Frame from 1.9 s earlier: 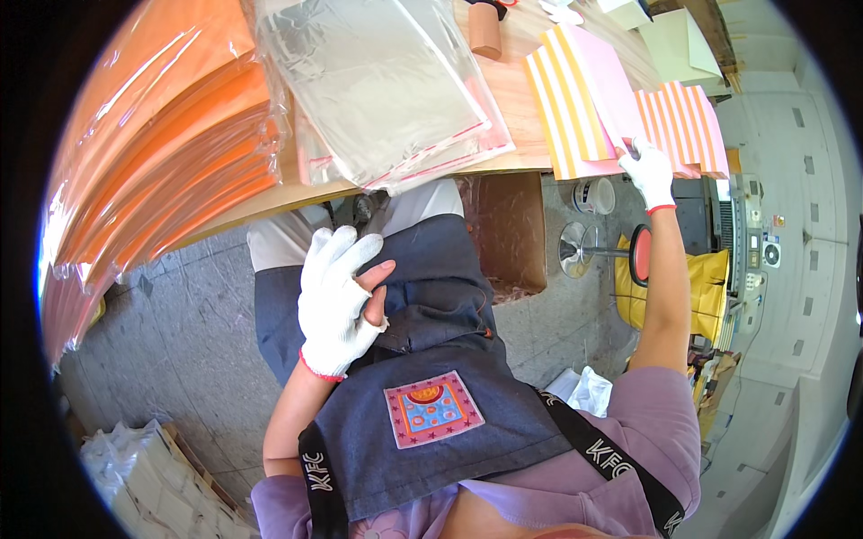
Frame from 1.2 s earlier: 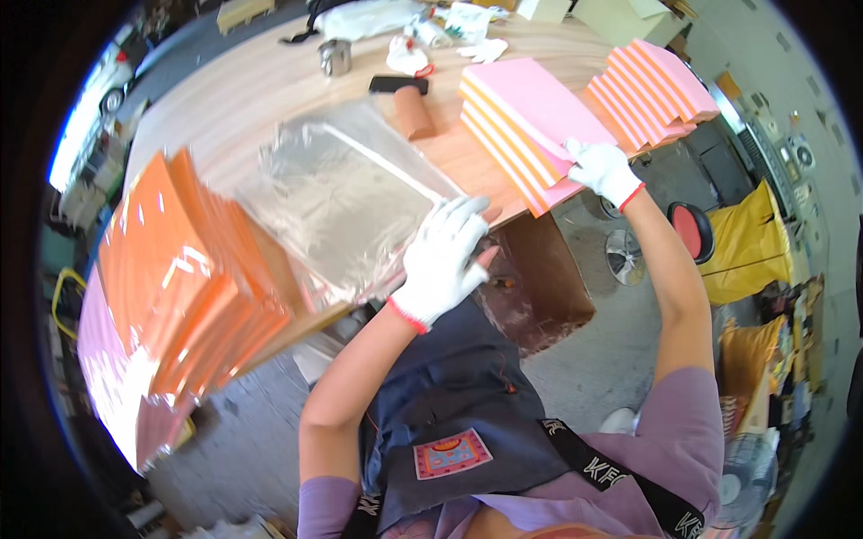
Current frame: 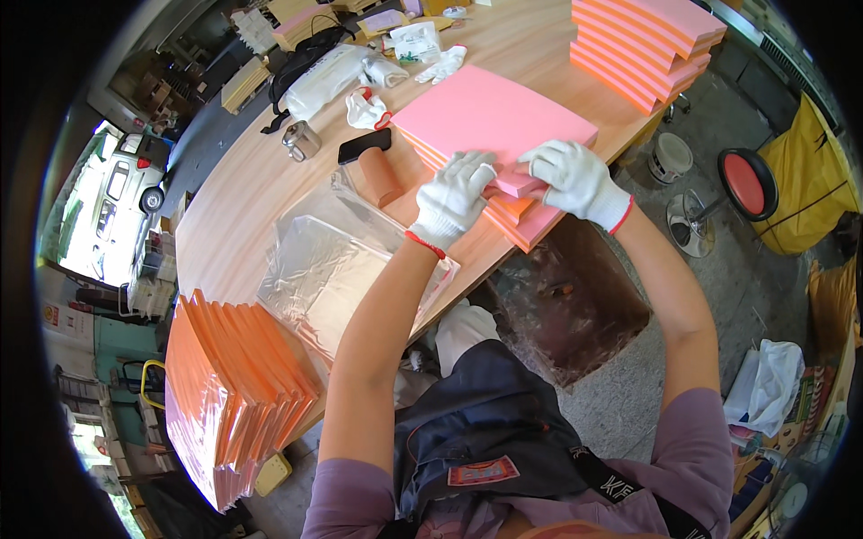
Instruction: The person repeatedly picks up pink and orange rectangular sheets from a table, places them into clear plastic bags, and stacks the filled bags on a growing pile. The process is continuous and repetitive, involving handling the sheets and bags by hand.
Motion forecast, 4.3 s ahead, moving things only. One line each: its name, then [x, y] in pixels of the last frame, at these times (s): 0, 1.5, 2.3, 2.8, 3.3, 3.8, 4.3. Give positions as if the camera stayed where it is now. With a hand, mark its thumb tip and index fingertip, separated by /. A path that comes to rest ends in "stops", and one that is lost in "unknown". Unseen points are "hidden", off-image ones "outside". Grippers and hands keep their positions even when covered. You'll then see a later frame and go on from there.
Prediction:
pink sheet bundle: [494, 119] [493, 99] [429, 351] [419, 319] [413, 319] [398, 335] [394, 316]
clear plastic bag: [337, 263] [337, 263] [336, 275] [328, 272] [328, 284] [354, 293] [383, 303]
left hand: [485, 189]/[493, 168] [371, 345]/[359, 322] [346, 357]/[339, 342] [335, 346]/[318, 333] [352, 358]/[345, 357] [404, 366]/[408, 353] [428, 394]/[433, 386]
right hand: [542, 197]/[524, 171] [561, 114]/[552, 107] [495, 311]/[481, 303] [496, 318]/[485, 310] [482, 326]/[476, 313] [466, 355]/[463, 340] [441, 352]/[440, 347]

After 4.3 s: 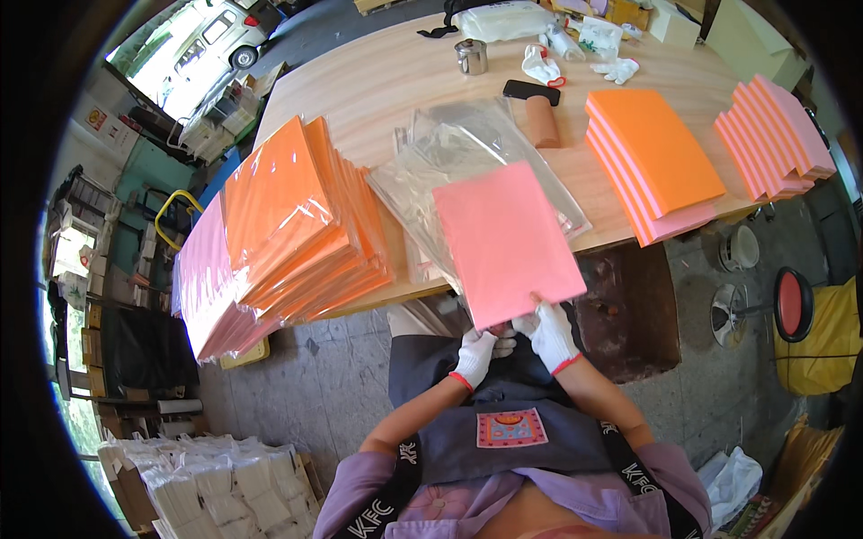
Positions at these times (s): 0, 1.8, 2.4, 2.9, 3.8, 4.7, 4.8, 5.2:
pink sheet bundle: [507, 243] [497, 212] [490, 224] [495, 247] [408, 216] [206, 278] stops
clear plastic bag: [492, 229] [500, 227] [491, 232] [495, 247] [406, 217] [206, 278] stops
left hand: [495, 330]/[502, 326] [446, 318]/[448, 307] [454, 322]/[455, 312] [439, 301]/[442, 298] [376, 342]/[355, 318] [193, 330]/[191, 327] [185, 343]/[173, 337] [391, 353]/[390, 341]
right hand: [533, 295]/[530, 292] [659, 329]/[660, 327] [557, 288]/[557, 282] [562, 273]/[559, 277] [530, 265]/[522, 227] [386, 307]/[385, 305] [472, 287]/[464, 286] [673, 214]/[690, 197]

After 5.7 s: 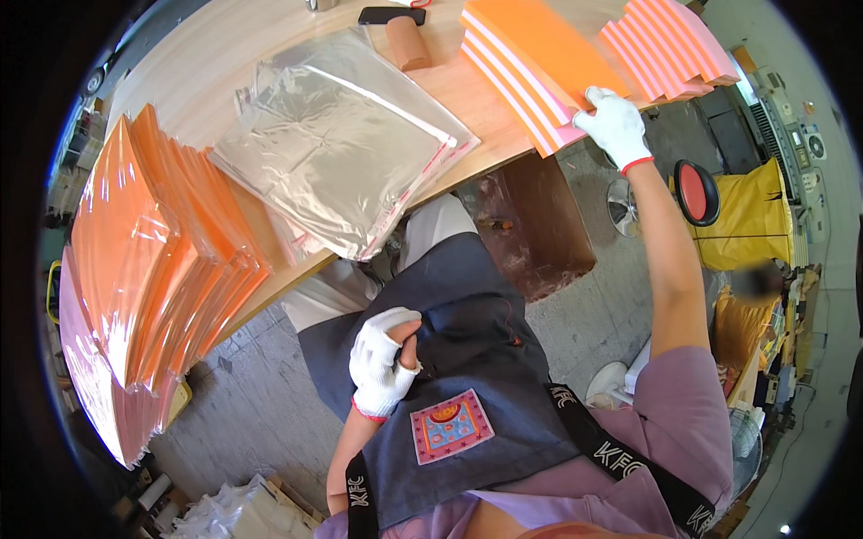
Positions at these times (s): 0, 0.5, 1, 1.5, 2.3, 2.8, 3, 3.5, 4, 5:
orange sheet bundle: [546, 47] [556, 50] [556, 49] [556, 45] [542, 48] [543, 72] [493, 170] [450, 201] [430, 187] [410, 196]
clear plastic bag: [340, 141] [340, 141] [340, 141] [340, 141] [340, 141] [334, 126] [314, 127] [317, 133] [320, 130] [338, 159]
left hand: [411, 337]/[416, 322] [407, 337]/[410, 320] [430, 325]/[430, 305] [561, 96]/[567, 118] [474, 186]/[452, 141] [344, 214]/[335, 194] [327, 207]/[321, 198] [315, 225]/[312, 209] [324, 228]/[330, 203] [400, 280]/[405, 274]
right hand: [576, 114]/[590, 102] [584, 107]/[595, 98] [585, 110]/[597, 98] [583, 108]/[590, 98] [615, 77]/[593, 76] [619, 115]/[607, 100] [604, 175]/[581, 167] [541, 201]/[521, 204] [511, 209]/[495, 208] [485, 244]/[473, 241]

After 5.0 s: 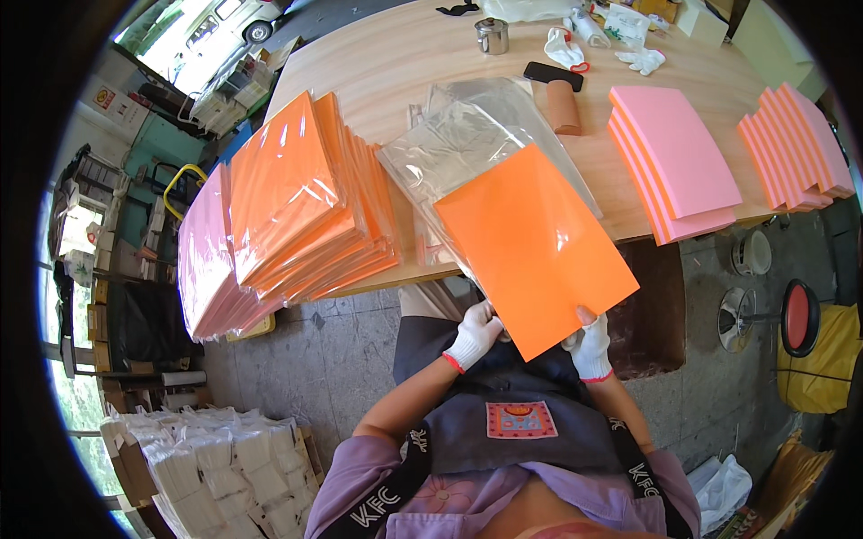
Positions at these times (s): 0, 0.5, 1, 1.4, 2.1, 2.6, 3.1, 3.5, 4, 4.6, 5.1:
orange sheet bundle: [535, 247] [512, 221] [487, 194] [485, 197] [487, 206] [482, 204] [490, 238] [489, 237] [481, 223] [285, 171] [277, 185]
clear plastic bag: [485, 195] [500, 213] [491, 210] [490, 214] [492, 222] [484, 218] [490, 238] [489, 237] [480, 223] [284, 172] [277, 185]
left hand: [503, 313]/[509, 310] [497, 319]/[499, 326] [466, 309]/[469, 308] [454, 315]/[461, 318] [443, 319]/[450, 324] [455, 310]/[462, 301] [430, 294]/[439, 304] [435, 294]/[441, 288] [441, 276]/[427, 263] [227, 258]/[225, 252] [323, 331]/[306, 315]
right hand: [581, 308]/[574, 302] [543, 270]/[542, 268] [511, 288]/[501, 276] [490, 299]/[493, 287] [717, 289]/[715, 297] [559, 265]/[560, 259] [566, 268]/[566, 278] [564, 265]/[560, 266] [568, 251]/[558, 256] [340, 162]/[349, 166] [525, 221]/[524, 213]

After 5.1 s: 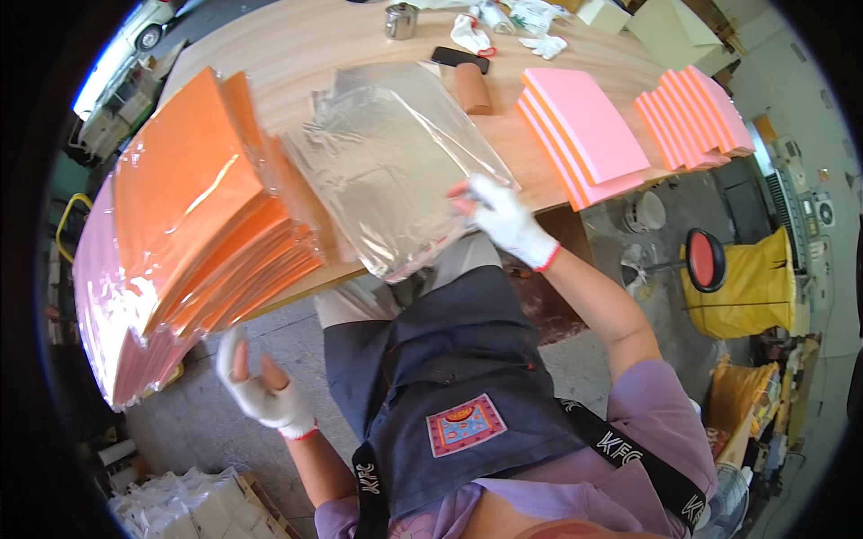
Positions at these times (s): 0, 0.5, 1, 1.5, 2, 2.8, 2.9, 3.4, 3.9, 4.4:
pink sheet bundle: [588, 124] [586, 121] [587, 122] [583, 119] [582, 119] [601, 138] [602, 139] [601, 140] [601, 144] [596, 126]
left hand: [259, 357]/[236, 341] [415, 335]/[420, 320] [417, 337]/[422, 324] [419, 338]/[423, 325] [437, 338]/[442, 324] [577, 218]/[579, 210] [578, 216]/[580, 208] [574, 212]/[574, 205] [586, 203]/[587, 198] [590, 164]/[594, 168]
right hand: [459, 199]/[455, 191] [599, 182]/[611, 164] [601, 184]/[612, 167] [604, 181]/[613, 165] [609, 176]/[617, 166] [608, 168]/[616, 164] [608, 168]/[616, 164] [608, 167]/[615, 164] [606, 169]/[614, 165] [647, 161]/[637, 168]

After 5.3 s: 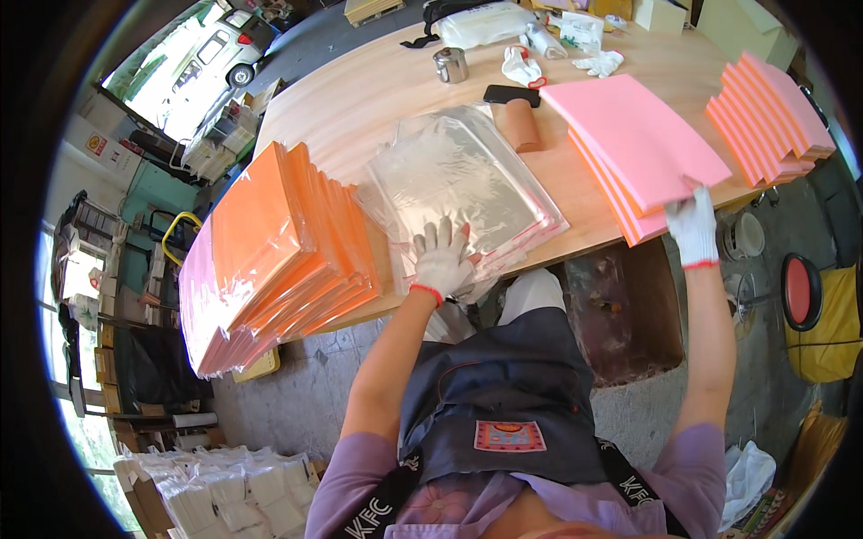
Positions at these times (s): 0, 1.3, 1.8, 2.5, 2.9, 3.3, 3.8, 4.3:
pink sheet bundle: [634, 137] [527, 311] [539, 281] [506, 255] [515, 284] [518, 285] [495, 252] [480, 220]
clear plastic bag: [456, 195] [445, 193] [442, 201] [447, 201] [450, 209] [458, 222] [476, 239] [484, 234]
left hand: [470, 260]/[461, 232] [425, 238]/[433, 211] [423, 267]/[437, 237] [468, 281]/[468, 275] [473, 308]/[477, 304] [498, 349]/[502, 352] [481, 341]/[487, 347] [457, 329]/[461, 330]
right hand: [690, 180]/[683, 172] [612, 321]/[598, 328] [606, 308]/[604, 321] [554, 294]/[552, 287] [560, 329]/[557, 328] [558, 330]/[556, 330] [524, 310]/[515, 307] [494, 312]/[485, 302]

